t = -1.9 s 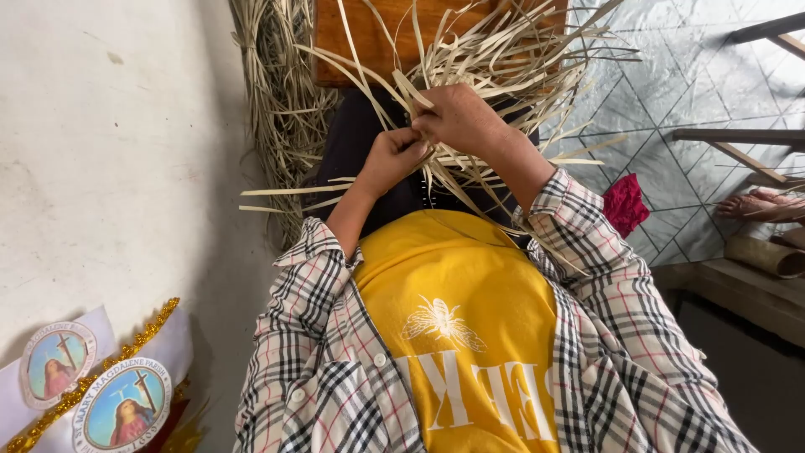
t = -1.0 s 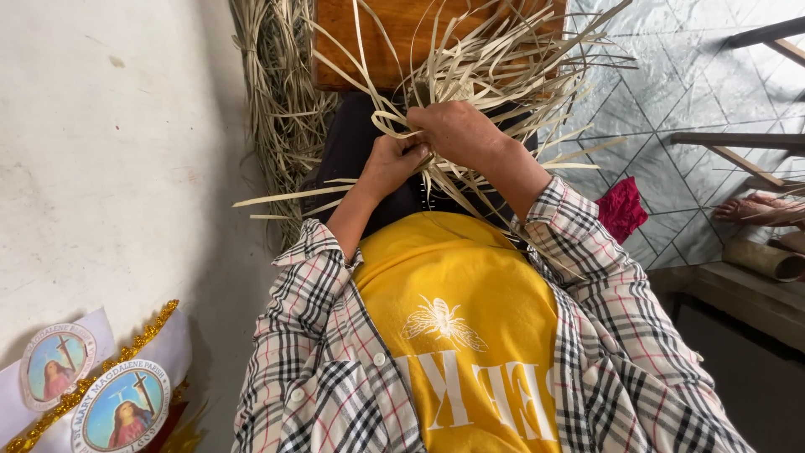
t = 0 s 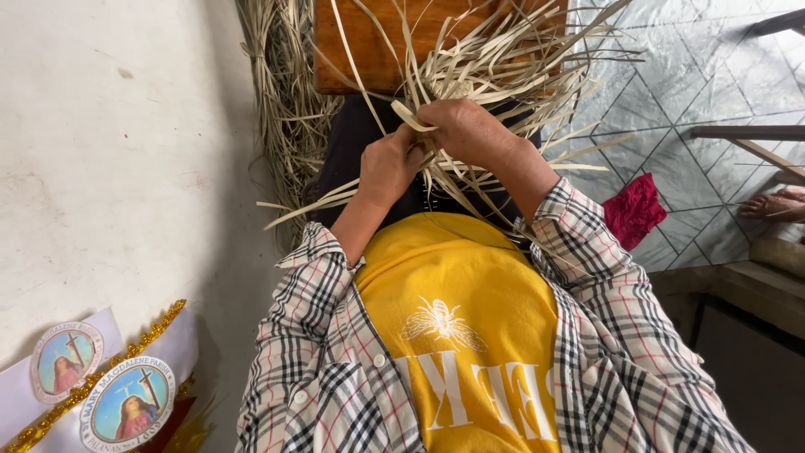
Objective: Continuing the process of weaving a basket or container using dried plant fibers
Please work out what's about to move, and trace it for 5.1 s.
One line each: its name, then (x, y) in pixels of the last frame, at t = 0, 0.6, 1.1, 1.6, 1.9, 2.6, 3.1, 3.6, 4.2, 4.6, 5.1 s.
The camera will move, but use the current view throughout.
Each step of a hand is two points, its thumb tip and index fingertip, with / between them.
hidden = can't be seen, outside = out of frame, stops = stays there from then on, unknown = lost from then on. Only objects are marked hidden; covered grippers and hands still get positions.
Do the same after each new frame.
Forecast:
left hand: (419, 148)/(416, 145) (421, 141)/(420, 152) (416, 142)/(422, 154) (420, 153)/(418, 155) (418, 151)/(421, 152) (424, 149)/(424, 143) (429, 148)/(429, 138) (425, 149)/(426, 146) (433, 155)/(422, 162) stops
right hand: (430, 134)/(411, 117) (427, 149)/(406, 131) (423, 144)/(404, 130) (422, 134)/(416, 121) (415, 148)/(421, 143) (431, 144)/(436, 128) (430, 149)/(435, 131) (428, 143)/(429, 136) (417, 136)/(420, 132) (411, 134)/(419, 130) (436, 178)/(447, 170)

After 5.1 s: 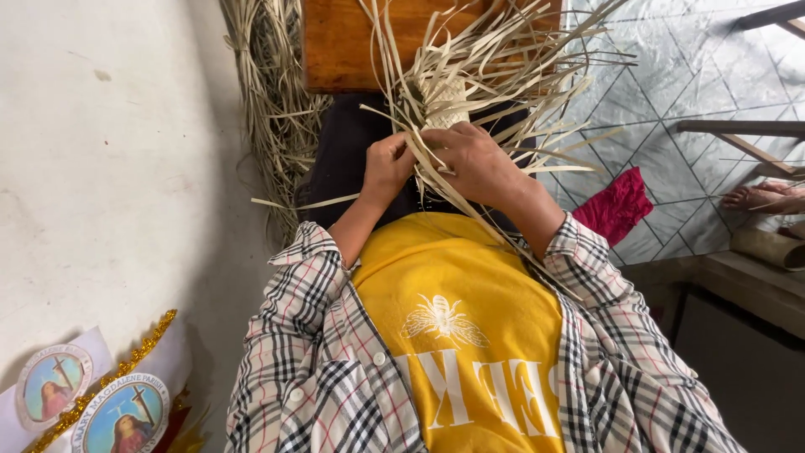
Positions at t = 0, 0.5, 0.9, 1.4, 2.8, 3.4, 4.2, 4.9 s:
left hand: (422, 137)/(414, 162) (418, 139)/(421, 136) (434, 149)/(430, 142) (425, 143)/(423, 143) (419, 128)/(424, 137) (434, 141)/(433, 139) (441, 150)/(436, 141) (428, 128)/(426, 144)
right hand: (430, 176)/(440, 168) (432, 158)/(445, 152) (422, 125)/(421, 139) (424, 123)/(424, 128) (441, 157)/(460, 148) (437, 112)/(450, 113) (408, 102)/(408, 106) (454, 120)/(455, 114)

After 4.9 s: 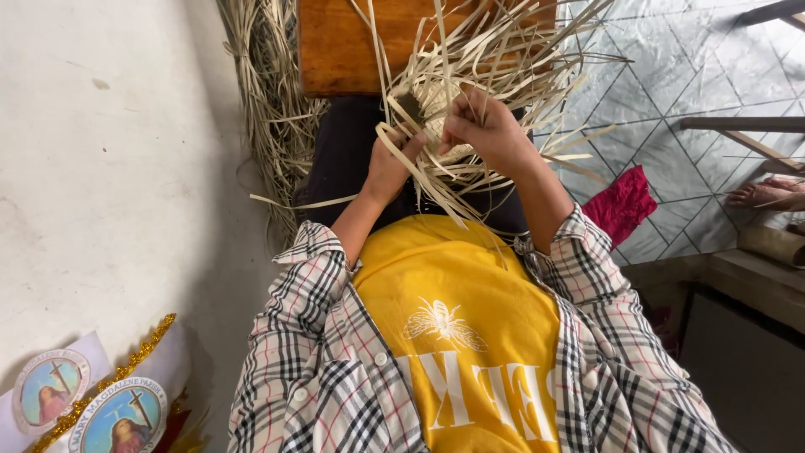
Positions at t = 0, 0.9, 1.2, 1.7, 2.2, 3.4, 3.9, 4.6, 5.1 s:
partly woven fiber basket with loose strands: (434, 116) (435, 129) (438, 133) (441, 136) (436, 122) (435, 123) (434, 128) (435, 127) (437, 138)
left hand: (424, 130)/(423, 146) (439, 157)/(414, 116) (443, 167)/(412, 111) (443, 172)/(424, 124) (420, 141)/(422, 136) (431, 148)/(418, 129) (435, 143)/(429, 128) (432, 149)/(423, 124) (441, 164)/(425, 136)
right hand: (450, 121)/(452, 115) (407, 105)/(420, 106) (398, 108)/(408, 108) (390, 100)/(401, 104) (405, 120)/(418, 123) (405, 113)/(408, 117) (461, 85)/(402, 54) (443, 109)/(428, 109) (401, 93)/(408, 98)

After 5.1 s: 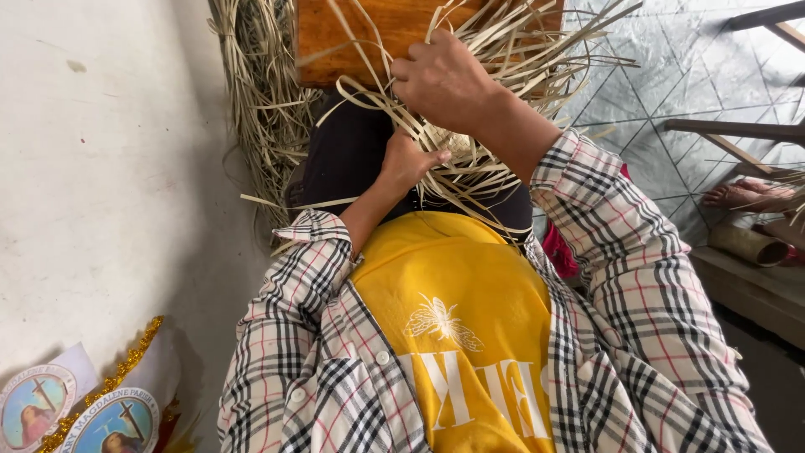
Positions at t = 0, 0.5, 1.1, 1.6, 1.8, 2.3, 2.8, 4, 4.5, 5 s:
partly woven fiber basket with loose strands: (444, 130) (443, 126) (446, 114) (439, 108) (440, 105) (444, 108) (451, 101) (439, 105) (431, 114) (440, 115)
left hand: (445, 157)/(429, 127) (442, 141)/(413, 96) (432, 129)/(428, 118) (425, 109)/(415, 119) (437, 116)/(424, 123) (443, 119)/(436, 124) (412, 119)/(392, 125) (397, 109)/(399, 107) (266, 82)/(265, 77) (410, 121)/(399, 116)
right hand: (412, 81)/(418, 86) (421, 61)/(421, 67) (524, 51)/(463, 86) (448, 123)/(443, 123) (456, 104)/(457, 121) (452, 108)/(459, 117) (414, 119)/(422, 95) (427, 118)/(433, 115) (433, 113)/(437, 116) (445, 100)/(424, 83)

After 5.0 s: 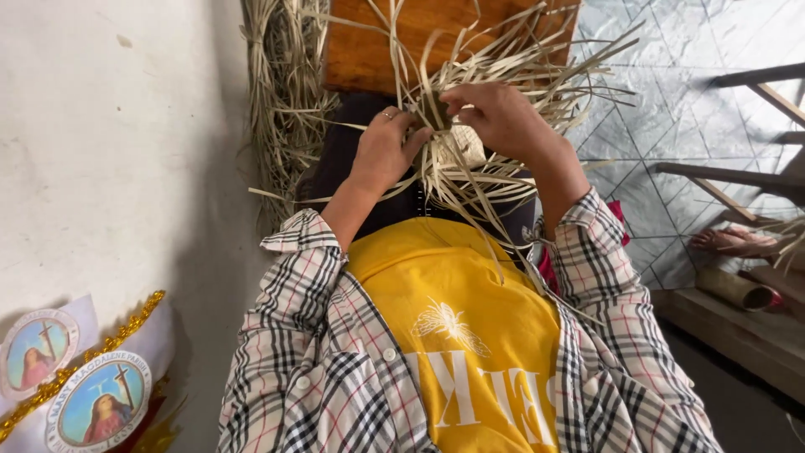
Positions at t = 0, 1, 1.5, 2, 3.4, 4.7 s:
left hand: (425, 133)/(415, 127) (436, 148)/(433, 158) (434, 154)/(433, 162) (432, 159)/(430, 161) (427, 160)/(437, 153) (434, 149)/(437, 145)
right hand: (461, 115)/(443, 98) (456, 144)/(460, 139) (458, 149)/(458, 145) (454, 142)/(449, 121) (434, 175)/(429, 174) (435, 122)/(437, 136)

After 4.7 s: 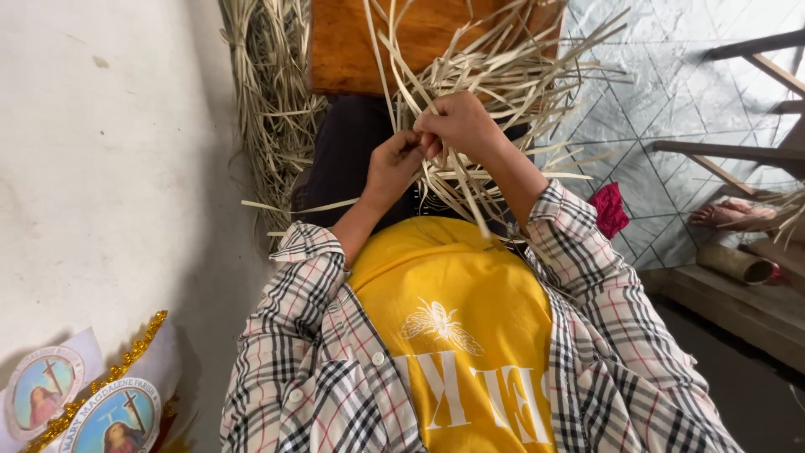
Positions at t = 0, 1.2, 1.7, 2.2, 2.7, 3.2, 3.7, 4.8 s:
left hand: (423, 148)/(427, 144) (432, 156)/(425, 159) (430, 147)/(425, 159) (429, 140)/(431, 154) (439, 164)/(433, 152) (434, 156)/(428, 159) (433, 148)/(420, 161) (436, 144)/(427, 152)
right hand: (421, 123)/(425, 137) (410, 109)/(410, 110) (441, 194)/(446, 186) (435, 142)/(448, 157) (417, 105)/(423, 105) (428, 129)/(431, 130) (455, 171)/(458, 180) (541, 57)/(476, 55)

